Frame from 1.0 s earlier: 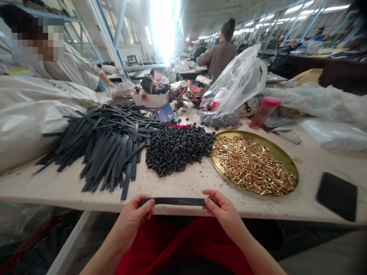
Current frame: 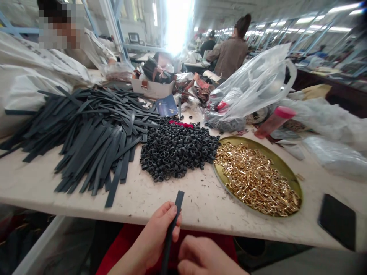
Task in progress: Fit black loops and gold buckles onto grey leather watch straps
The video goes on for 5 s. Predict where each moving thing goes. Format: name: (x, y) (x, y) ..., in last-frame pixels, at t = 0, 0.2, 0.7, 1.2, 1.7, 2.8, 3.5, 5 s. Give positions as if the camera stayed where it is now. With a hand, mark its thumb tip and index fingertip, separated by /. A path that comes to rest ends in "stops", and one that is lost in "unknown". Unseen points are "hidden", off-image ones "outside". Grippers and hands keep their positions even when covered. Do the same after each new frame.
grey leather watch strap: (171, 229) (174, 222) (172, 247) (178, 265) (182, 227) (192, 219) (183, 197) (179, 223)
small black loop: hidden hidden (200, 185) (198, 209) (186, 217) hidden hidden hidden
gold buckle: hidden hidden hidden hidden hidden hidden (196, 198) (189, 229)
left hand: (180, 206)/(178, 216) (184, 205)/(179, 215) (187, 215)/(184, 226) (190, 231)/(195, 224) (187, 221)/(187, 231) (197, 221)/(192, 228) (195, 196)/(191, 202) (187, 230)/(187, 237)
right hand: (184, 265)/(184, 266) (208, 177)/(208, 179) (204, 185)/(197, 182) (200, 207)/(198, 209) (188, 219)/(188, 213) (226, 167)/(226, 170) (196, 202)/(194, 207) (187, 239)/(183, 224)

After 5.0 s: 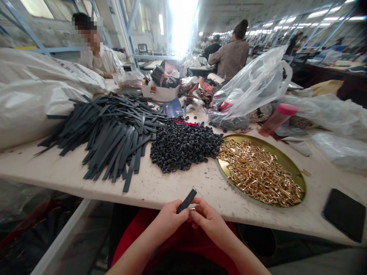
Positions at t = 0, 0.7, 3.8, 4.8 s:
grey leather watch strap: (184, 204) (194, 213) (174, 195) (181, 213)
gold buckle: (192, 207) (189, 215) (180, 194) (197, 205)
left hand: (190, 209)/(190, 215) (192, 219)/(191, 226) (184, 206)/(184, 201) (188, 215)/(185, 215)
right hand: (190, 213)/(187, 204) (194, 217)/(194, 219) unknown

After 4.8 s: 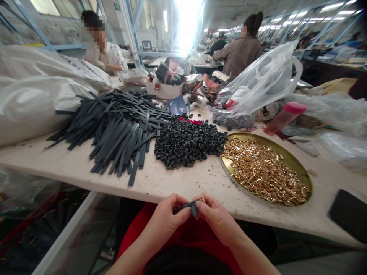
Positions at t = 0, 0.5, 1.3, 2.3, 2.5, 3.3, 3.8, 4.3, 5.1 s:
grey leather watch strap: (185, 208) (190, 202) (195, 207) (180, 181) stops
gold buckle: (201, 199) (202, 198) (206, 204) (202, 175) stops
grey leather watch strap: hidden hidden hidden (135, 122) (154, 152) (189, 215) (183, 196) (182, 203) (184, 222)
left hand: (193, 209)/(190, 209) (197, 202)/(193, 202) (197, 212)/(197, 211) (142, 132)/(141, 133) (153, 146)/(154, 149) (198, 202)/(203, 204) (187, 186)/(191, 189) (189, 192)/(192, 188) (192, 212)/(195, 204)
right hand: (196, 203)/(198, 208) (198, 199)/(196, 199) (200, 204)/(193, 201) (200, 172)/(200, 170) (203, 175)/(200, 169) (210, 175)/(204, 178) (217, 160)/(215, 159) (206, 161)/(206, 160) (212, 166)/(211, 165)

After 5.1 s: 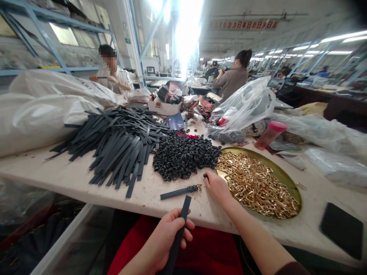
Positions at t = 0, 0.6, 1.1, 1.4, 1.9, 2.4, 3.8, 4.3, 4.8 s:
grey leather watch strap: (179, 233) (184, 241) (186, 217) (189, 191) (191, 197) (195, 203) (189, 190) (195, 195) (191, 189)
small black loop: (205, 176) (205, 175) (203, 177) (203, 179) (198, 189) hidden hidden hidden hidden
gold buckle: hidden hidden hidden hidden hidden hidden (195, 196) (192, 198) (188, 191)
left hand: (187, 222)/(190, 215) (191, 233)/(194, 225) (193, 208)/(195, 207) (193, 189)/(194, 196) (192, 197)/(194, 205) (195, 203)/(196, 208) (190, 191)/(192, 201) (192, 199)/(195, 207) (190, 193)/(190, 200)
right hand: (208, 178)/(206, 177) (207, 178)/(205, 177) (205, 175)/(204, 175) (205, 173)/(202, 179) (199, 190)/(199, 189) (203, 203)/(203, 195) (194, 195)/(193, 192) (196, 193)/(195, 196) (190, 189)/(190, 193)

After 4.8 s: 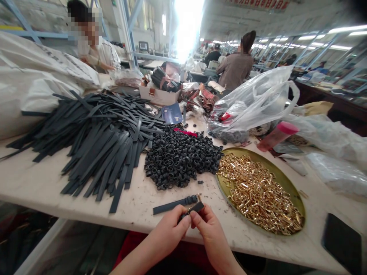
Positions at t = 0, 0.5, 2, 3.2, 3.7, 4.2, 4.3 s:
grey leather watch strap: (192, 210) (194, 226) (183, 210) hidden hidden (194, 265) (203, 268)
gold buckle: (189, 212) (192, 233) (198, 200) hidden hidden hidden hidden
left hand: (191, 216)/(191, 224) (194, 228)/(192, 235) (184, 212)/(182, 219) unknown
right hand: (192, 212)/(191, 213) (199, 217)/(198, 226) (201, 186)/(202, 189) unknown

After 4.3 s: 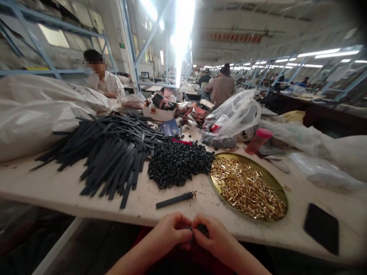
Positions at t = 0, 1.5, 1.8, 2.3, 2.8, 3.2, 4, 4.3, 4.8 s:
grey leather watch strap: (192, 228) hidden hidden hidden (168, 201) stops
grey leather watch strap: (180, 128) (180, 128) (182, 126) (179, 123) (174, 142) (178, 201) (182, 193) (178, 202) (181, 200)
small black loop: hidden hidden hidden hidden hidden hidden (195, 179) (193, 186) (193, 191)

